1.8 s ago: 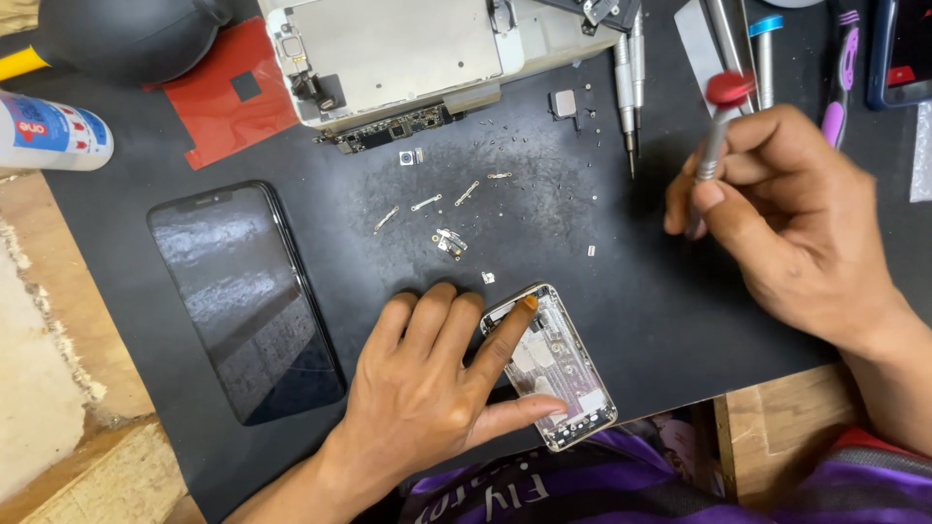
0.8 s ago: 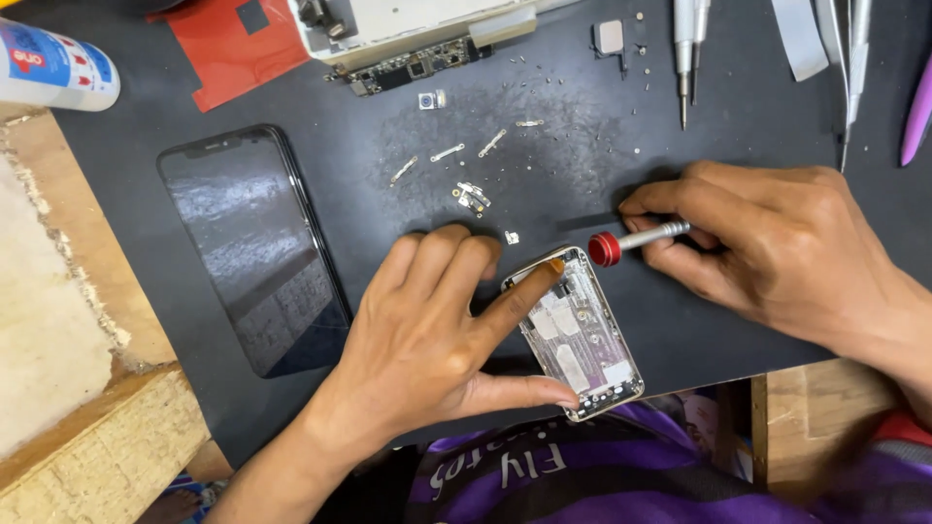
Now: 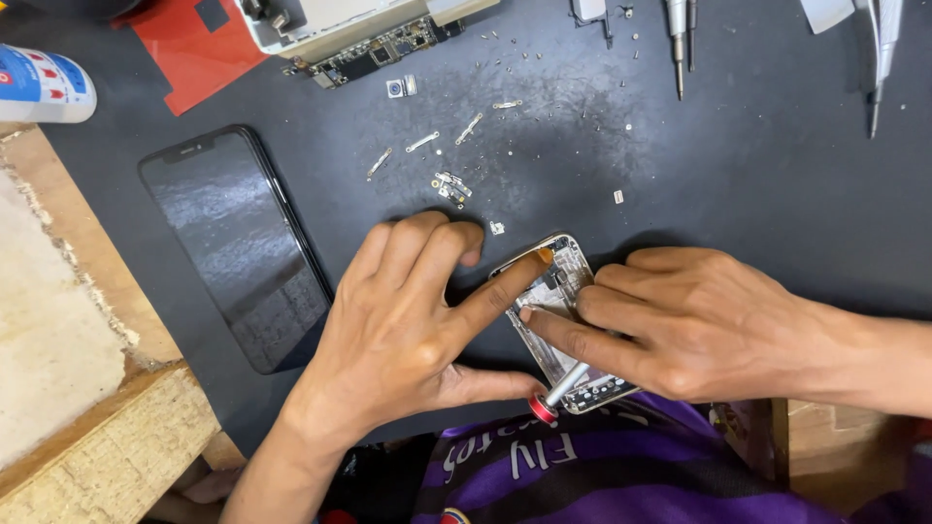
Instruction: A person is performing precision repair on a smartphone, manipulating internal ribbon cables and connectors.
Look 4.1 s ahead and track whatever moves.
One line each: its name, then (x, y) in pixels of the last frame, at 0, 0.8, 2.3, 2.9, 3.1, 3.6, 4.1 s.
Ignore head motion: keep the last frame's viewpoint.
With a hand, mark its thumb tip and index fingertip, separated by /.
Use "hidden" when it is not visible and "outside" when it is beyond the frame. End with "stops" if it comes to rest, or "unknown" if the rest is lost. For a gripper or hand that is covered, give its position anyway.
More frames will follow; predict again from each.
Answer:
red-capped silver screwdriver: (572, 378) (574, 370) outside outside (780, 28) stops
black ribbon cable: hidden hidden hidden (549, 266) (536, 270) (517, 286) (518, 289)
left hand: (557, 397)/(542, 251) (555, 382)/(541, 248) (568, 399)/(540, 257) (570, 411)/(532, 272) (544, 352)/(509, 282) (479, 304)/(481, 295) (480, 296)/(477, 297)
right hand: (586, 308)/(536, 312) (567, 321)/(545, 312) (799, 1)/outside (788, 10)/outside (772, 40)/(803, 5) (542, 331)/(541, 315) (553, 295)/(551, 278)

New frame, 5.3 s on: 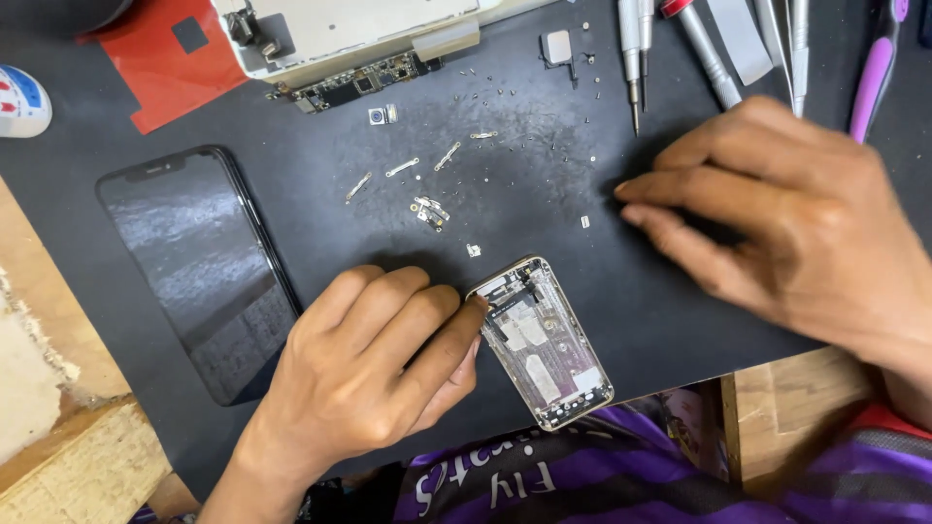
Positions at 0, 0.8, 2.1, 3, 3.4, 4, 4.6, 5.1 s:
black ribbon cable: (508, 301) (512, 301) (497, 315) (481, 317) (477, 318) stops
left hand: (463, 321)/(469, 313) (457, 311)/(456, 305) (480, 334)/(479, 343) (472, 327)/(475, 322) (468, 325)/(469, 327) (464, 329)/(464, 327) (467, 332)/(462, 330) (455, 326)/(461, 320)
right hand: (633, 223)/(635, 200) (604, 226)/(602, 214) (501, 344)/(494, 325) (479, 326)/(482, 312) (481, 326)/(483, 309) (491, 331)/(480, 319) (487, 336)/(472, 316) (478, 330)/(479, 313)

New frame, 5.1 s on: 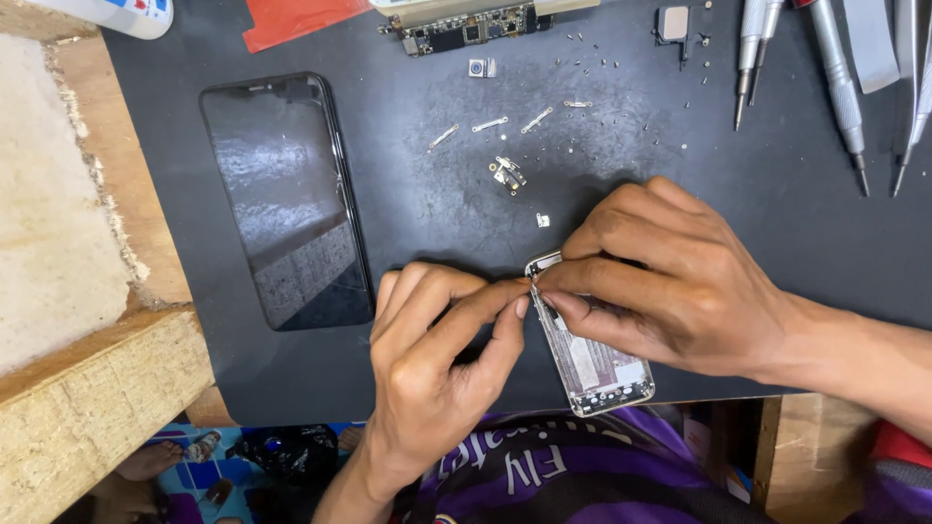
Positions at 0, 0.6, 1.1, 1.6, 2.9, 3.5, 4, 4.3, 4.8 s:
black ribbon cable: (537, 284) (545, 300) (531, 302) (543, 296) (551, 290) (537, 300) (535, 301) (545, 297) (542, 299)
left hand: (519, 290)/(526, 286) (522, 319)/(520, 307) (520, 326)/(522, 314) (526, 325)/(520, 331) (510, 302)/(511, 311) (524, 314)/(527, 310) (517, 310)/(519, 322) (518, 313)/(522, 320) (524, 317)/(525, 324)
right hand: (540, 299)/(544, 283) (539, 301)/(543, 279) (534, 316)/(541, 295) (549, 330)/(537, 308) (582, 281)/(564, 265) (561, 307)/(542, 291) (552, 328)/(534, 300) (543, 331)/(550, 310) (538, 329)/(549, 312)

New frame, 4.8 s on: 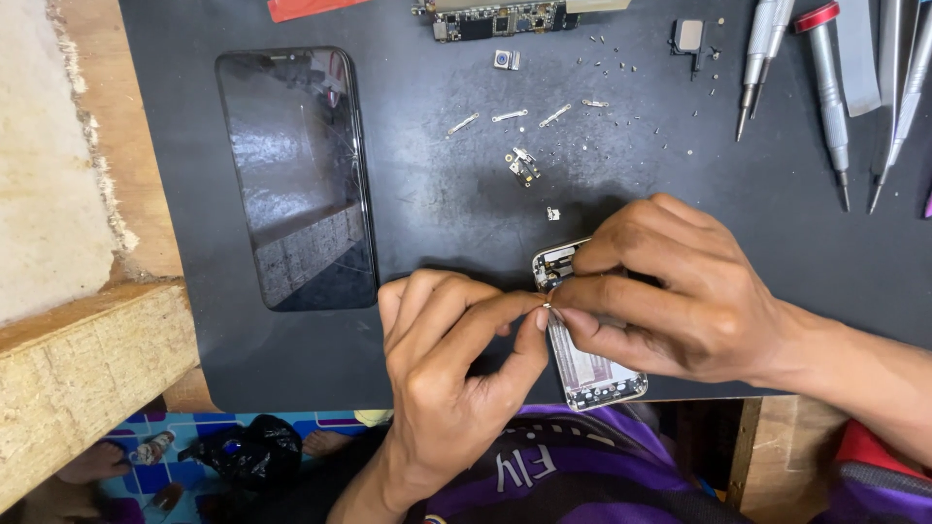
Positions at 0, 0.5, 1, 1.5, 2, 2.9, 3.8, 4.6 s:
black ribbon cable: (559, 285) (566, 278) (570, 279) hidden hidden hidden hidden (575, 274)
left hand: (540, 302)/(541, 309) (559, 303)/(549, 291) (581, 315)/(571, 289) (588, 318)/(577, 299) (585, 319)/(577, 299) (580, 319)/(571, 302) stops
right hand: (554, 313)/(564, 299) (578, 271)/(590, 259) (572, 278)/(582, 268) (567, 272)/(588, 263) (576, 247)/(579, 267) (563, 283)/(556, 274) (572, 290)/(556, 267) (604, 266)/(594, 249)

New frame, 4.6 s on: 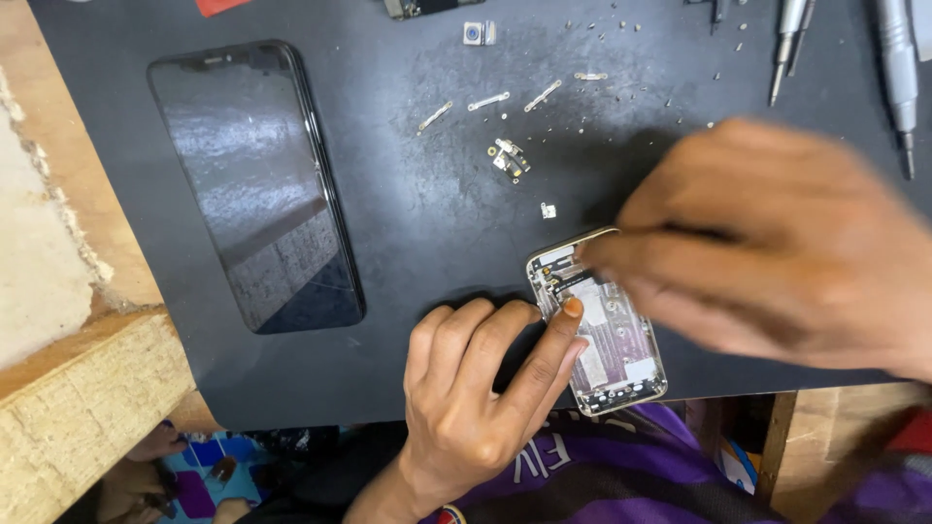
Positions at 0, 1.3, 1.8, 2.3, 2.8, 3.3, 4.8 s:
metal tweezers: hidden hidden (694, 232) (661, 230) (661, 231) (629, 247) (616, 286)
right hand: (603, 276)/(592, 254) (859, 103)/(860, 87) (735, 242)/(670, 205) (696, 225)/(627, 210) (693, 236)/(632, 212) (708, 252)/(635, 216) (713, 373)/(641, 268)

